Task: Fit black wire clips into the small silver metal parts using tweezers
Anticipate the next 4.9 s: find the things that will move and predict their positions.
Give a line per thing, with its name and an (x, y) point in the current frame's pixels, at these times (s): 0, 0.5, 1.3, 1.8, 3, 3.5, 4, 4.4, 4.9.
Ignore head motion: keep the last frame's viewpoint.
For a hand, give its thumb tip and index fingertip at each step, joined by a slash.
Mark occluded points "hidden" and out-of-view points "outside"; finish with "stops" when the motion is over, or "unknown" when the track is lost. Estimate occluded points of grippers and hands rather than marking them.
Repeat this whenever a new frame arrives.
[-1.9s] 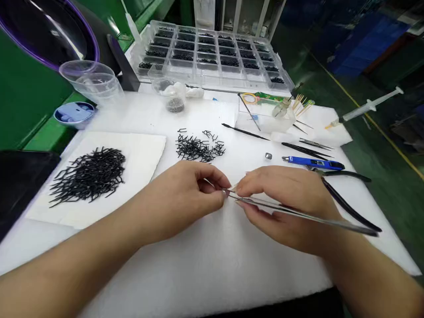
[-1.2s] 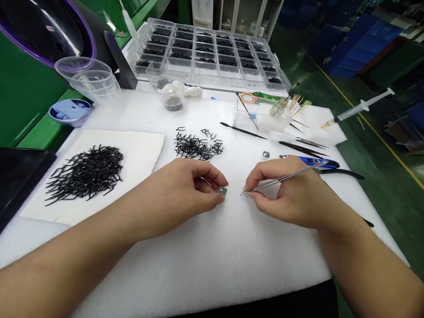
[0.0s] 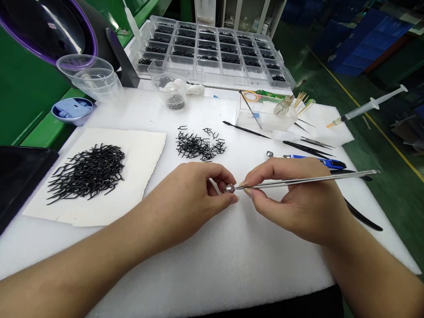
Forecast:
long steel tweezers: (307, 179) (308, 180) (304, 182) (304, 183) (310, 185) (309, 186) (309, 191) (309, 194) (311, 195)

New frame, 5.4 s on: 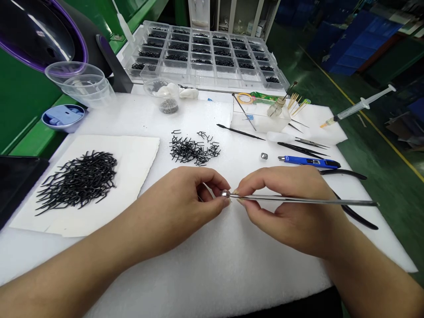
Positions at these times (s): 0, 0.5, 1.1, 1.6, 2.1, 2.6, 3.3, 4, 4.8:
long steel tweezers: (303, 201) (302, 206) (362, 148) (269, 153) (290, 195) (265, 211) (287, 205) (245, 140) (231, 141)
small silver metal part: (226, 193) (225, 193) (224, 193) (226, 192) (230, 190) (223, 190) (228, 191) (168, 130) (194, 159)
small silver metal part: (264, 156) (264, 156) (264, 156) (250, 170) (234, 185) (222, 188) (232, 187) hidden hidden
left hand: (232, 200)/(228, 199) (227, 199)/(229, 197) (227, 198)/(227, 195) (227, 200)/(228, 197) (234, 198)/(235, 195) (233, 192)/(234, 193) (233, 198)/(235, 198) (186, 145)/(176, 134) (206, 169)/(199, 163)
right hand: (248, 199)/(243, 207) (245, 199)/(237, 206) (306, 155)/(291, 167) (265, 159)/(259, 155) (239, 193)/(237, 185) (235, 194)/(223, 190) (242, 195)/(234, 188) (236, 152)/(234, 158) (227, 154)/(224, 157)

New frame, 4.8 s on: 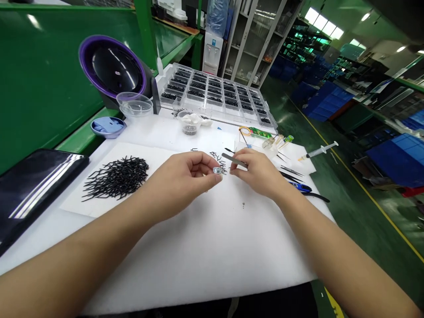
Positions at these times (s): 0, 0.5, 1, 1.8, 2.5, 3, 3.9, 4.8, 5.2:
long steel tweezers: (237, 162) (252, 162) (276, 159) (269, 164) (269, 164) (269, 165) (261, 170) stops
small silver metal part: (217, 170) (227, 188) (228, 184) (229, 186) (229, 186) (229, 186) (224, 188) stops
black wire clip: hidden (236, 174) (235, 176) (233, 181) (233, 182) (233, 182) (227, 184) (227, 184) hidden
left hand: (226, 178)/(218, 173) (234, 193)/(227, 192) (232, 189)/(231, 183) (233, 190)/(232, 195) (232, 190)/(233, 194) (232, 188)/(232, 196) (225, 192)/(230, 194) (227, 191)/(229, 190) (228, 191)/(231, 191)
right hand: (233, 171)/(231, 173) (236, 171)/(230, 167) (244, 169)/(239, 164) (236, 177)/(233, 181) (235, 179)/(231, 183) (235, 179)/(232, 182) (229, 179)/(228, 182) stops

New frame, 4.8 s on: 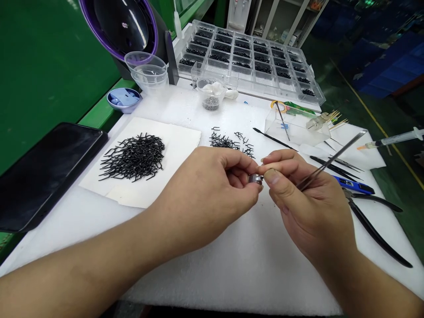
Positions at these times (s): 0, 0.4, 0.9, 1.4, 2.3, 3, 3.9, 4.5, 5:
long steel tweezers: (330, 162) (330, 162) (329, 164) (330, 164) (332, 166) (349, 152) (335, 162) (336, 182) (337, 183)
small silver metal part: (256, 179) (256, 180) (256, 180) (257, 179) (259, 180) (248, 193) (254, 194) stops
black wire clip: (262, 178) hidden hidden hidden hidden (294, 155) (272, 165) (272, 186) (276, 191)
left hand: (260, 186)/(263, 184) (261, 187)/(265, 186) (261, 186)/(264, 185) (262, 187)/(267, 186) (263, 186)/(266, 187) (254, 192)/(255, 184) (273, 175)/(267, 182) (271, 192)/(260, 200) (278, 203)/(269, 208)
right hand: (263, 172)/(261, 176) (266, 171)/(261, 176) (266, 172)/(262, 177) (266, 172)/(262, 179) (269, 171)/(264, 173) (298, 147)/(299, 144) (274, 173)/(282, 171) (272, 197)/(280, 203) (273, 206)/(292, 211)

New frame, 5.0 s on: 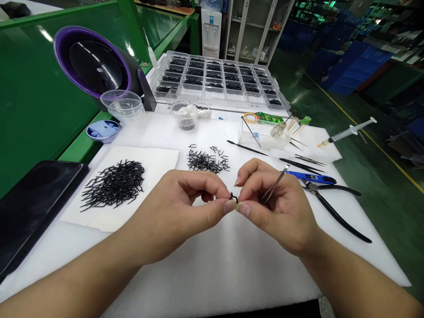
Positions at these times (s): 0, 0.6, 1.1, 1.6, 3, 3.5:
long steel tweezers: (275, 185) (289, 137) (234, 203) (274, 161) (292, 162) (294, 169)
small silver metal part: hidden (267, 174) (267, 174) (266, 173) (238, 175) (228, 183)
black wire clip: (233, 198) (215, 176) hidden hidden (229, 188) (227, 192)
left hand: (237, 208)/(228, 213) (220, 180)/(210, 186) (210, 157)/(202, 166) (216, 170)/(210, 178) (218, 188)/(222, 195) (218, 190)/(223, 197)
right hand: (232, 210)/(244, 212) (278, 147)/(260, 155) (227, 207)/(218, 203) (272, 174)/(265, 171) (243, 182)/(239, 161) (236, 192)/(232, 172)

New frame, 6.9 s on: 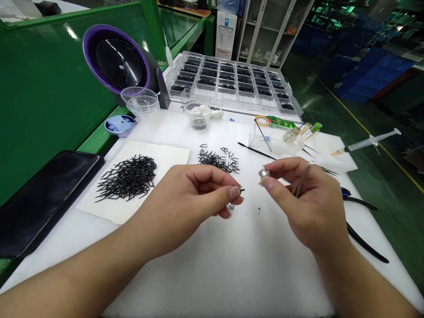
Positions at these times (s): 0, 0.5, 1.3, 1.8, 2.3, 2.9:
long steel tweezers: (300, 181) (293, 159) (302, 172) (291, 179) (283, 191) (279, 194)
left hand: (237, 187)/(236, 193) (157, 179)/(156, 182) (207, 184)/(218, 184) (208, 182)/(208, 188) (209, 179)/(209, 184) (227, 204)/(233, 199)
right hand: (264, 178)/(266, 174) (271, 170)/(279, 168) (281, 162)/(268, 171) (264, 184)/(257, 185) (261, 211)/(257, 210) (259, 211)/(253, 212)

